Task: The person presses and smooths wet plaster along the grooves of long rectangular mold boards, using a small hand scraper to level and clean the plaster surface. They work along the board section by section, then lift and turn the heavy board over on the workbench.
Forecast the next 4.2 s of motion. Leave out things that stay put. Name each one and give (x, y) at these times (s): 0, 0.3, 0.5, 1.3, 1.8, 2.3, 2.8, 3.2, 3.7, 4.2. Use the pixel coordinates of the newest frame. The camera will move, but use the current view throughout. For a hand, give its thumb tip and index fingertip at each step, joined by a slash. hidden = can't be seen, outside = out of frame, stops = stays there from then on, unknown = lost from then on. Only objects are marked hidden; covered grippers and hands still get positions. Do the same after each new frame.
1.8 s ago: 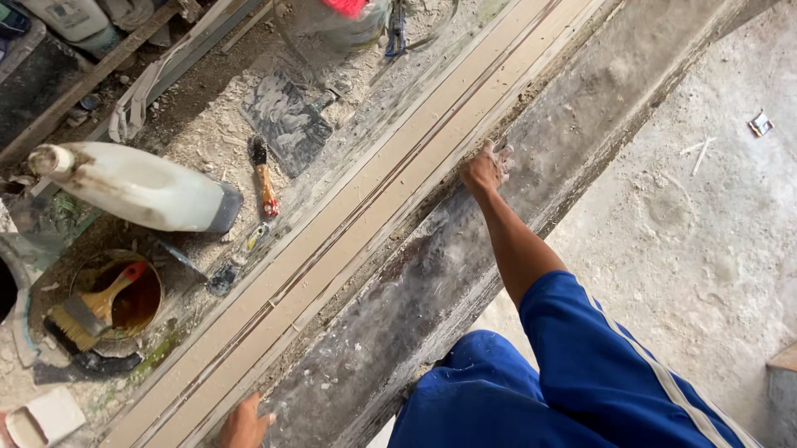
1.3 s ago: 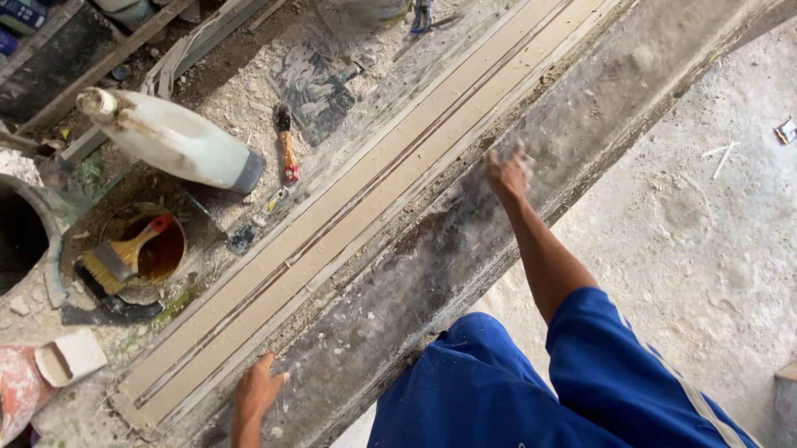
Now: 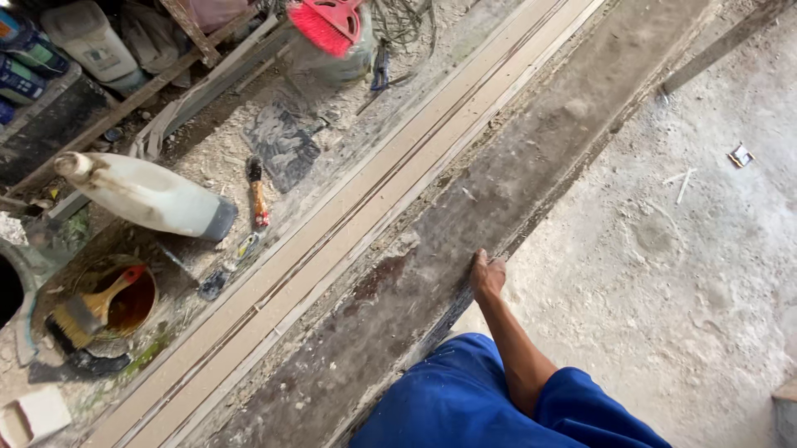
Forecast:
right hand: (479, 244)/(485, 259) (456, 269)/(482, 240) (458, 298)/(433, 254) (474, 241)/(449, 231) (485, 239)/(447, 226) (486, 227)/(459, 223) (362, 365)/(354, 319) (432, 309)/(406, 284) (438, 279)/(424, 272) (434, 301)/(412, 274)

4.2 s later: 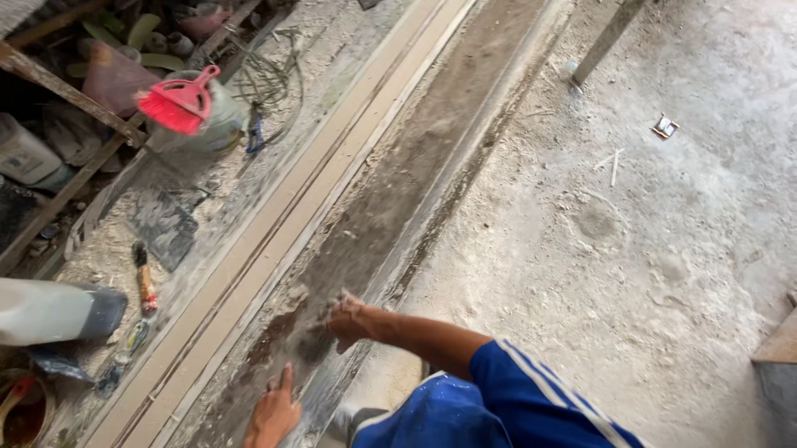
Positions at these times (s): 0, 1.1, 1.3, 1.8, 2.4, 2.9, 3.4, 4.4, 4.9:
left hand: (300, 400)/(284, 357) (372, 301)/(363, 267) (368, 316)/(358, 271) (364, 324)/(349, 280) (410, 232)/(393, 205) (404, 239)/(394, 211) (451, 166)/(432, 144) (433, 168)/(425, 150) (441, 147)/(429, 130)
right hand: (345, 344)/(320, 320) (417, 229)/(400, 218) (407, 194)/(387, 165) (454, 164)/(429, 144) (457, 150)/(429, 148) (498, 94)/(463, 84) (494, 74)/(467, 78) (512, 10)/outside (519, 19)/(497, 21)

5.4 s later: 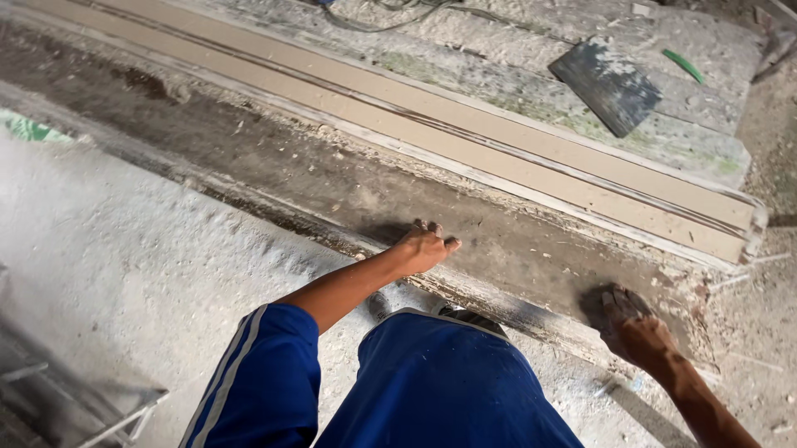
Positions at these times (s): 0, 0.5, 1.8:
left hand: (427, 249)/(459, 238) (432, 243)/(459, 235) (250, 169)/(266, 152)
right hand: (608, 318)/(604, 292) (612, 316)/(603, 282) (499, 276)/(496, 246)

